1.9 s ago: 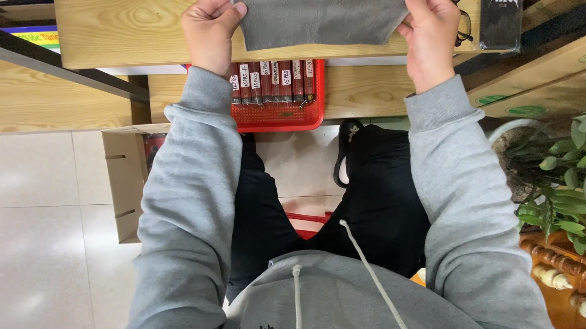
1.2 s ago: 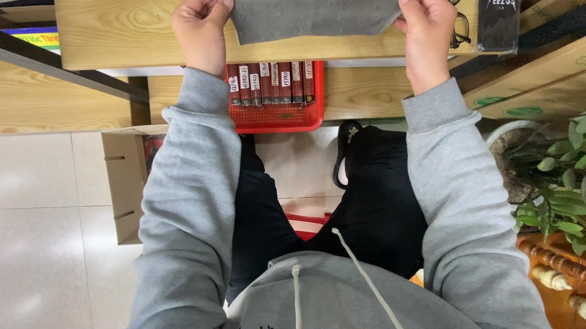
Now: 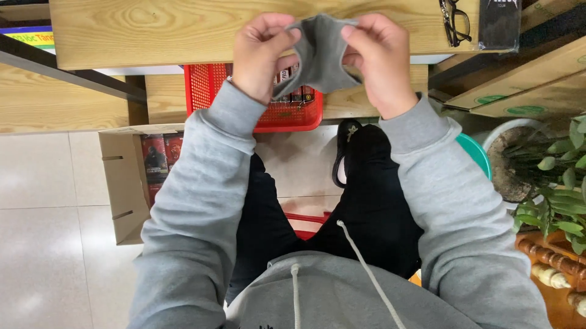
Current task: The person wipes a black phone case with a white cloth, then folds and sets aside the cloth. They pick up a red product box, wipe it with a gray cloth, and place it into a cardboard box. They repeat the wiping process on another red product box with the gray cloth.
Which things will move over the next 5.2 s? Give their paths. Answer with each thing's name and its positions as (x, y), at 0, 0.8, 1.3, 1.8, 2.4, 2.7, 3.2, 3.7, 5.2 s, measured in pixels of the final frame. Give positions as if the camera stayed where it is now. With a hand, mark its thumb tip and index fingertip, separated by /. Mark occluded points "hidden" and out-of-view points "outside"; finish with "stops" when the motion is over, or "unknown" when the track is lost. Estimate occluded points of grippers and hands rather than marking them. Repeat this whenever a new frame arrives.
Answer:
gray cloth: (320, 53) (316, 75) (312, 83) (321, 75) (307, 51) (312, 59) (323, 85) (301, 44) (334, 56)
red screen protector box: (230, 71) (230, 71) (230, 71) (230, 71) (230, 71) (230, 71) (230, 71) (230, 71) (221, 91)
left hand: (297, 32)/(291, 21) (321, 48)/(311, 37) (322, 55)/(313, 36) (323, 62)/(322, 41) (283, 34)/(272, 28) (277, 50)/(277, 31) (330, 73)/(313, 79) (324, 68)/(323, 64) (220, 101)/(221, 99)
right hand: (345, 30)/(351, 34) (323, 54)/(321, 45) (313, 70)/(315, 46) (331, 66)/(322, 54) (343, 57)/(339, 48) (341, 51)/(344, 27) (332, 54)/(333, 20) (318, 44)/(304, 54) (354, 27)/(342, 24)

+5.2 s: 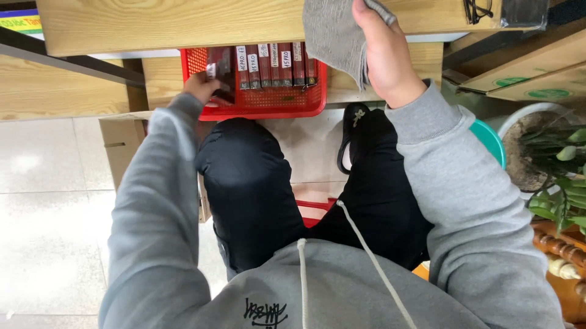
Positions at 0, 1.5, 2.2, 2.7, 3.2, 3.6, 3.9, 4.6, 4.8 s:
gray cloth: (337, 38) (348, 29) (280, 74) (311, 49) (293, 35) (278, 45) outside (262, 63) (261, 62)
red screen protector box: (220, 75) (269, 33) (238, 41) (266, 45) outside outside (223, 58) (209, 4) (209, 7)
left hand: (220, 86)/(221, 84) (267, 22)/outside (230, 16)/outside (286, 63)/(303, 3) (248, 16)/outside (220, 10)/outside (263, 29)/outside (202, 4)/outside (198, 5)/outside
right hand: (360, 4)/(347, 1) (349, 35)/(341, 3) (274, 159)/(260, 90) (294, 117)/(288, 44) (278, 115)/(275, 42) (261, 128)/(240, 60) (281, 75)/outside (260, 145)/(239, 84) (258, 140)/(234, 88)

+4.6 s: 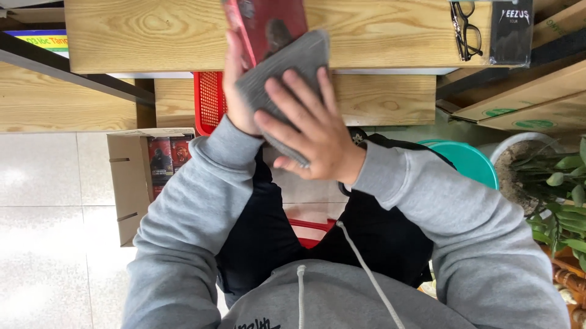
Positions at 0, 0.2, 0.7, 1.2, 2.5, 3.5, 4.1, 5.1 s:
gray cloth: (284, 90) (282, 88) (338, 47) (317, 57) (359, 63) (313, 103) (362, 72) (357, 64)
red screen protector box: (270, 44) (271, 45) (322, 104) (289, 71) (318, 104) (311, 92) (297, 80) (308, 88)
left hand: (235, 38)/(289, 24) (232, 38)/(298, 33) (307, 75)/(336, 50) (254, 43)/(296, 28) (317, 91)/(335, 59) (300, 76)/(296, 31) (287, 61)/(272, 24) (304, 75)/(282, 28)
right hand: (278, 163)/(262, 107) (275, 158)/(256, 110) (336, 78)/(337, 22) (346, 96)/(328, 54) (373, 53)/(367, 22) (321, 137)/(301, 90) (394, 68)/(373, 29) (395, 33)/(378, 19)

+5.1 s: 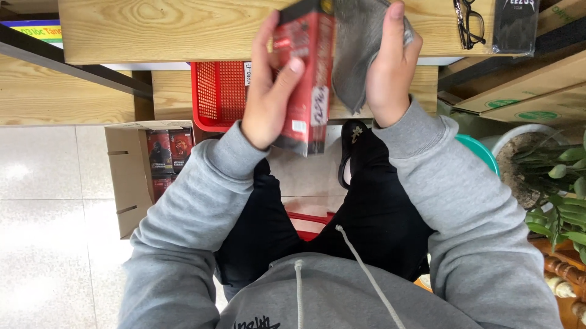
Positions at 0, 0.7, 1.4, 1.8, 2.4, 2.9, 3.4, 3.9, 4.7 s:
gray cloth: (355, 53) (315, 65) (296, 106) (306, 87) (350, 63) (304, 85) (367, 53) (290, 95) (358, 54)
red screen protector box: (304, 78) (294, 83) (253, 54) (274, 62) (292, 70) (268, 61) (329, 98) (281, 46) (303, 84)
left hand: (300, 63)/(277, 16) (294, 66)/(261, 16) (237, 30)/outside (277, 57)/(226, 11) (301, 61)/(249, 10) (272, 54)/(212, 9) (341, 105)/(303, 43) (241, 48)/(289, 41) (268, 57)/(310, 45)
right hand: (394, 19)/(376, 6) (325, 102)/(311, 58) (305, 143)/(289, 97) (310, 120)/(297, 76) (375, 63)/(352, 22) (306, 117)/(294, 66) (385, 67)/(365, 15) (273, 164)/(250, 115) (392, 31)/(375, 7)

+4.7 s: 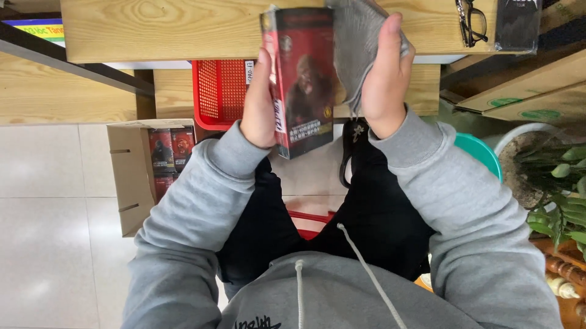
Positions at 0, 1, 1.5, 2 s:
gray cloth: (357, 50) (321, 57) (352, 46) (287, 78)
red screen protector box: (302, 80) (310, 111) (279, 67) (275, 76)
left hand: (267, 53)/(309, 42) (300, 78)/(320, 44) (251, 37)/(273, 38) (242, 43)/(272, 66)
right hand: (390, 26)/(374, 3) (323, 70)/(319, 15) (386, 36)/(365, 16) (299, 132)/(285, 84)

